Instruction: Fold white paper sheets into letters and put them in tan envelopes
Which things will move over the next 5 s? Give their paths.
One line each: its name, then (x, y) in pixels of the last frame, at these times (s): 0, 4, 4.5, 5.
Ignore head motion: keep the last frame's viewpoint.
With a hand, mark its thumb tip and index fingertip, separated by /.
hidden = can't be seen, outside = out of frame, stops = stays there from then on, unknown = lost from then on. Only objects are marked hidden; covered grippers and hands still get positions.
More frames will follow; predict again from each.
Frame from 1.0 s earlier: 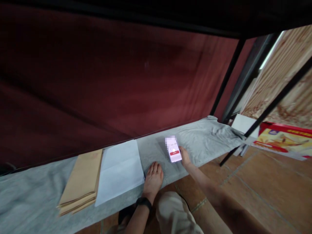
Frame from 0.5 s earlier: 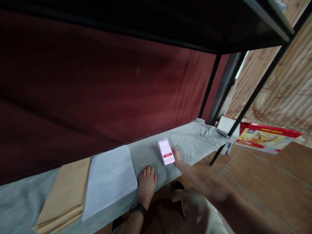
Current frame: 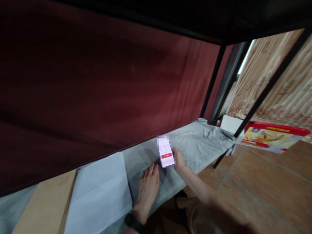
smartphone in a lilac case: (165, 151) (182, 140) (188, 143) (188, 144)
left hand: (155, 173)/(157, 166) (154, 182)/(165, 175) (153, 183)/(164, 176) (156, 183)/(164, 177)
right hand: (171, 148)/(169, 152) (187, 137)/(186, 141) (191, 139)/(191, 142) (192, 140)/(190, 142)

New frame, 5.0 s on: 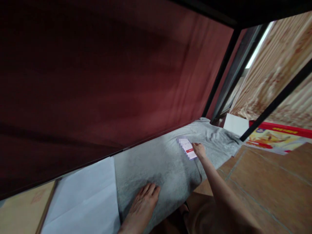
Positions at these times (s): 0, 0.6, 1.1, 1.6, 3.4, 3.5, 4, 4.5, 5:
white paper sheet: (84, 198) (84, 198) (84, 198) (82, 215) (123, 188) (113, 171) (150, 174) (154, 185) (154, 183)
left hand: (151, 200)/(161, 190) (125, 219)/(117, 194) (102, 217)/(93, 197) (107, 211)/(100, 195) (111, 184)/(110, 178) (111, 179)/(108, 172) (125, 191)/(139, 177) (124, 208)/(147, 189) (129, 206)/(148, 189)
right hand: (193, 144)/(190, 147) (144, 177)/(139, 173) (122, 195)/(117, 190) (115, 198)/(112, 190) (147, 172)/(147, 168) (149, 164)/(148, 161) (162, 158)/(158, 159) (171, 195)/(162, 182) (175, 189)/(164, 182)

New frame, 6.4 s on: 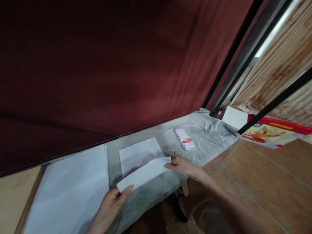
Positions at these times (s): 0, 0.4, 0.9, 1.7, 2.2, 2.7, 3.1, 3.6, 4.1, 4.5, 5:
white paper sheet: (144, 170) (142, 165) (143, 162) (146, 161) (146, 162) (146, 161) (143, 160) (143, 160) (143, 158) stops
left hand: (133, 187)/(134, 191) (132, 180)/(131, 177) (129, 179)/(128, 183) (126, 181)/(132, 170) (130, 185)/(133, 174) (130, 184)/(133, 174) (128, 176)/(128, 168) (129, 176)/(130, 169) (128, 169)/(128, 163) (128, 170)/(128, 164) (125, 169)/(127, 163)
right hand: (166, 167)/(168, 172) (165, 160)/(169, 166) (163, 158)/(166, 163) (164, 158)/(167, 161) (164, 158)/(167, 160) (164, 158)/(167, 159) (163, 156)/(165, 158) (162, 154)/(165, 157) (161, 151)/(163, 153) (159, 150)/(162, 151) (159, 147)/(161, 147)

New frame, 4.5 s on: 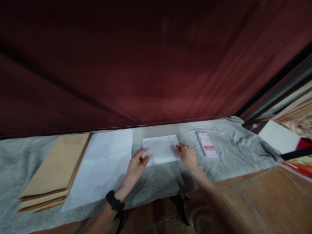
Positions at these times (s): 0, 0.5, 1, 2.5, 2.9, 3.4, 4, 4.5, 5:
left hand: (149, 157)/(148, 151) (145, 155)/(147, 150) (145, 155)/(148, 150) (156, 156)/(152, 146) (154, 157)/(150, 147) (152, 158)/(150, 147) (147, 159)/(144, 150) (147, 157)/(143, 147) (157, 159)/(156, 148)
right hand: (178, 147)/(179, 149) (178, 145)/(179, 145) (165, 149)/(165, 141) (170, 147)/(171, 139) (166, 146)/(167, 137) (159, 148)/(160, 140) (170, 146)/(173, 138) (175, 144)/(178, 136) (161, 151)/(161, 142)

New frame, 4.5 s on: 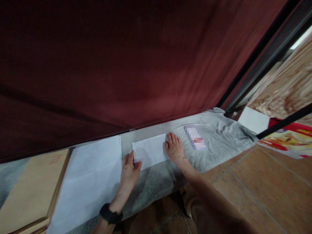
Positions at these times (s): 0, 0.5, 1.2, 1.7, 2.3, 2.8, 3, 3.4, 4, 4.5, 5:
white paper sheet: (151, 151) (152, 150) (152, 152) (141, 147) (141, 150) (150, 157) (151, 161) (152, 158) (152, 157) (151, 156) (151, 160)
left hand: (139, 161)/(134, 152) (150, 161)/(147, 151) (138, 156)/(133, 148) (137, 158)/(135, 153) (145, 164)/(140, 158) (137, 161)/(133, 156) (142, 161)/(134, 151) (146, 162)/(146, 152) (163, 172)/(162, 160) (164, 175)/(163, 163) (142, 163)/(138, 155)
right hand: (166, 143)/(168, 135) (153, 153)/(152, 144) (167, 146)/(169, 138) (167, 139)/(168, 135) (158, 147)/(158, 143) unknown

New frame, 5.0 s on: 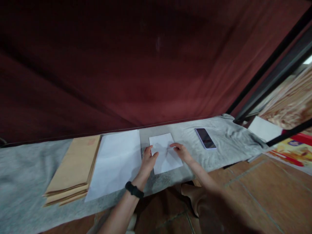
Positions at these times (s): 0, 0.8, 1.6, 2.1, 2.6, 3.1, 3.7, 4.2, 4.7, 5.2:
left hand: (158, 153)/(154, 147) (171, 161)/(167, 151) (165, 173)/(169, 158) (164, 162)/(168, 160) (159, 164)/(163, 159) unknown
right hand: (174, 150)/(169, 148) (178, 150)/(172, 147) (183, 158)/(173, 149) (182, 162)/(172, 156) (181, 160)/(174, 158) (179, 152)/(179, 156) (179, 153)/(177, 154) (182, 162)/(175, 160) (180, 162)/(171, 154) (175, 157)/(169, 151)

